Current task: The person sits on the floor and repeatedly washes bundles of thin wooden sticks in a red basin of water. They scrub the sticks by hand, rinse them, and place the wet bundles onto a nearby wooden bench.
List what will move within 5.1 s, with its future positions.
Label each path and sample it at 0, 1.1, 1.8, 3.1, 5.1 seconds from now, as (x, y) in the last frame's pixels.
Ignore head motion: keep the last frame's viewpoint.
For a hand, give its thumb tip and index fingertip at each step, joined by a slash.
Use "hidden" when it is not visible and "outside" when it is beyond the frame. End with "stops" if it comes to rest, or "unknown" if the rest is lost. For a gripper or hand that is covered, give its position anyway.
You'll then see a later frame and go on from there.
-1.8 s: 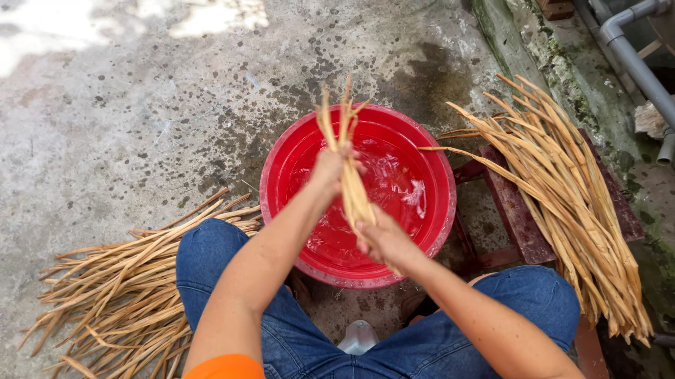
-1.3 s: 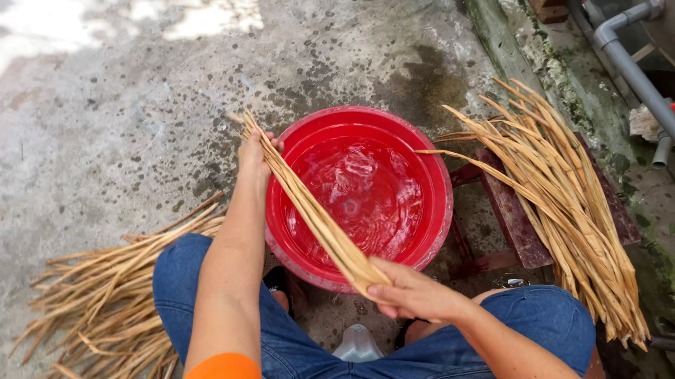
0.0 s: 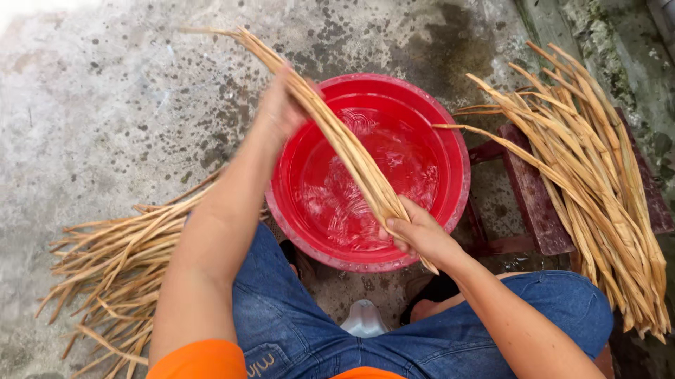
bundle of thin tan sticks: (340, 142) (377, 133) (334, 126) (343, 161) hidden
left hand: (289, 64)/(300, 77) (382, 121)/(385, 123) (333, 85)/(336, 91) (366, 210)/(394, 157) (237, 262)/(212, 229)
right hand: (387, 222)/(379, 215) (378, 176)/(373, 176) (361, 204)/(359, 206) (356, 192)/(357, 187) unknown

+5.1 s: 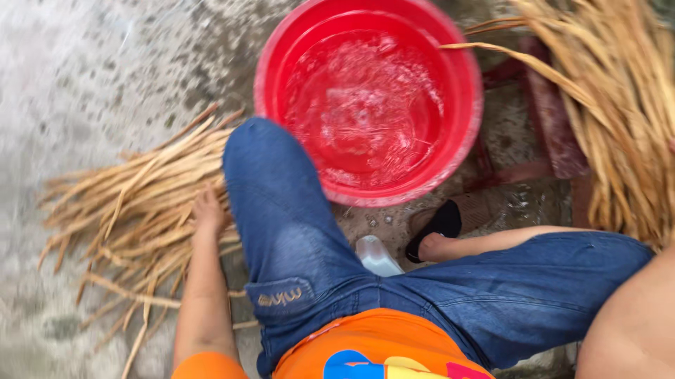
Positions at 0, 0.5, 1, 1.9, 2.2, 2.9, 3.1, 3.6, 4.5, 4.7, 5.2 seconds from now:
bundle of thin tan sticks: hidden hidden (187, 226) (141, 169) (143, 109) (347, 104) (336, 86) (318, 87) (351, 102) (352, 82) (333, 72)
left hand: (237, 208)/(206, 174) (221, 216)/(207, 187) (224, 221)/(214, 206) (159, 156)/(134, 145) (168, 97)/(135, 66) (357, 127)/(368, 75) (341, 76)/(338, 20) (331, 103)/(325, 59) (368, 119)/(354, 118) (379, 76)/(370, 87) outside

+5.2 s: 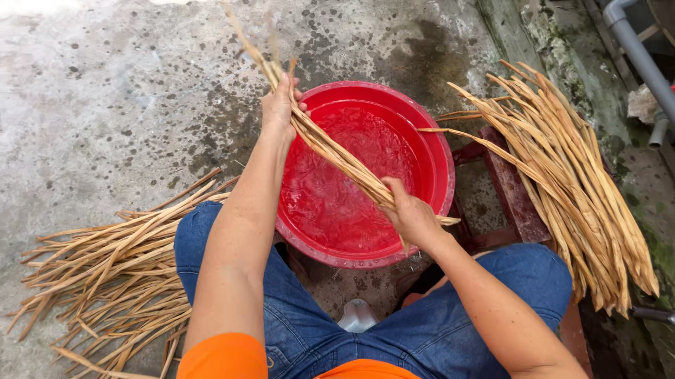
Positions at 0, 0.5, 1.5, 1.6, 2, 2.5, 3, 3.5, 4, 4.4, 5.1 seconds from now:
bundle of thin tan sticks: (327, 147) (364, 139) (384, 169) (391, 174) (342, 155) (394, 164) (381, 146) (460, 132) (453, 158) (399, 137) (389, 139)
left hand: (283, 74)/(294, 88) (374, 122)/(378, 149) (389, 178)/(387, 191) (390, 191)/(388, 198) (352, 154)/(360, 150) (400, 168)/(399, 174) (383, 145)/(365, 102) (401, 188)/(401, 160) (417, 209)/(414, 197) (390, 167)/(395, 160) (386, 161)/(389, 151)
right hand: (381, 208)/(384, 184) (396, 139)/(388, 124) (387, 138)/(384, 129) (418, 121)/(408, 121) (429, 124)/(404, 128) (422, 121)/(413, 110) (362, 157)/(358, 159) (496, 108)/(492, 100) (495, 103)/(481, 104) (398, 146)/(393, 134) (463, 116)/(426, 122)

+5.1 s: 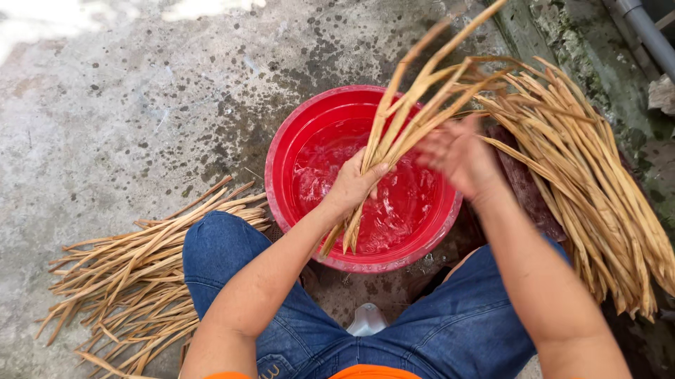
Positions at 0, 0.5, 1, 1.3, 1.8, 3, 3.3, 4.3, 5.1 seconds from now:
bundle of thin tan sticks: (392, 142) (427, 176) (389, 168) (400, 158) (432, 169) (391, 155) (433, 171) (418, 158) (464, 118)
left hand: (390, 164)/(394, 154) (419, 205)/(421, 206) (400, 177)/(401, 185) (399, 188)/(400, 191) (415, 215)/(412, 210) (397, 185)/(395, 197) (424, 225)/(418, 214) (395, 211)/(397, 205) (338, 154)/(346, 155)
right hand: (468, 115)/(431, 124) (472, 110)/(465, 114) (388, 157)/(380, 158) (394, 149)/(390, 142) (451, 107)/(442, 108) (379, 155)/(377, 148) (441, 112)/(436, 115) (437, 122)/(439, 111) (612, 118)/(603, 122)

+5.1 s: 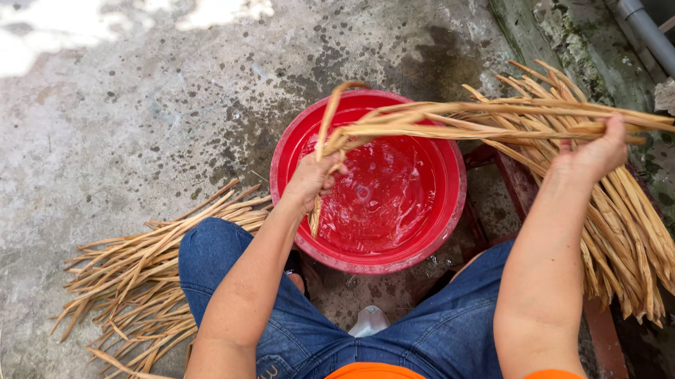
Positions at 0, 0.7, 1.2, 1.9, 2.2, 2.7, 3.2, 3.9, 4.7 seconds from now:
bundle of thin tan sticks: (464, 120) (367, 164) (333, 137) (393, 168) (428, 178) (405, 177) (394, 156) (414, 172) (432, 178)
left hand: (341, 156)/(348, 157) (384, 163)/(383, 173) (351, 133)/(351, 134) (402, 189)/(403, 198) (419, 224)/(415, 212) (407, 211)/(398, 210) (395, 181)/(392, 203) (405, 195)/(407, 203) (408, 213)/(404, 213)
right hand: (615, 119)/(606, 123) (377, 193)/(379, 196) (397, 168)/(373, 171) (384, 166)/(377, 164) (440, 121)/(429, 123) (397, 153)/(393, 154) (383, 161)/(380, 154) (425, 136)/(422, 132) (462, 117)/(443, 121)

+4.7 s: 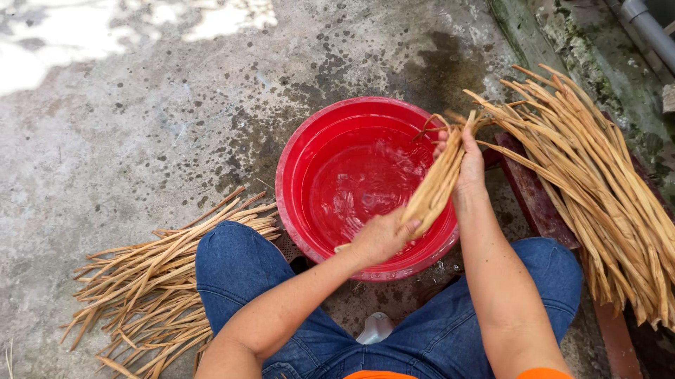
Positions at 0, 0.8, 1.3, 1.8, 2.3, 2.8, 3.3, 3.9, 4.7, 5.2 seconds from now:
bundle of thin tan sticks: (438, 184) (435, 185) (433, 188) (383, 176) (434, 201) (390, 171) (438, 211) (398, 197) (414, 195) (383, 180)
left hand: (414, 220)/(410, 219) (418, 223)/(412, 222) (420, 228)/(418, 226) (392, 185)/(390, 190) (425, 241)/(420, 225) (400, 190)/(399, 203) (431, 258)/(414, 251) (413, 236)/(402, 231) (416, 231)/(399, 227) (392, 201)/(390, 209)
right hand: (467, 123)/(448, 126) (449, 131)/(436, 133) (440, 141)/(432, 139) (430, 147)/(392, 155) (439, 139)/(429, 142) (382, 168)/(376, 165) (456, 140)/(440, 144) (389, 174)/(384, 172) (410, 160)/(404, 161) (391, 162)/(378, 162)

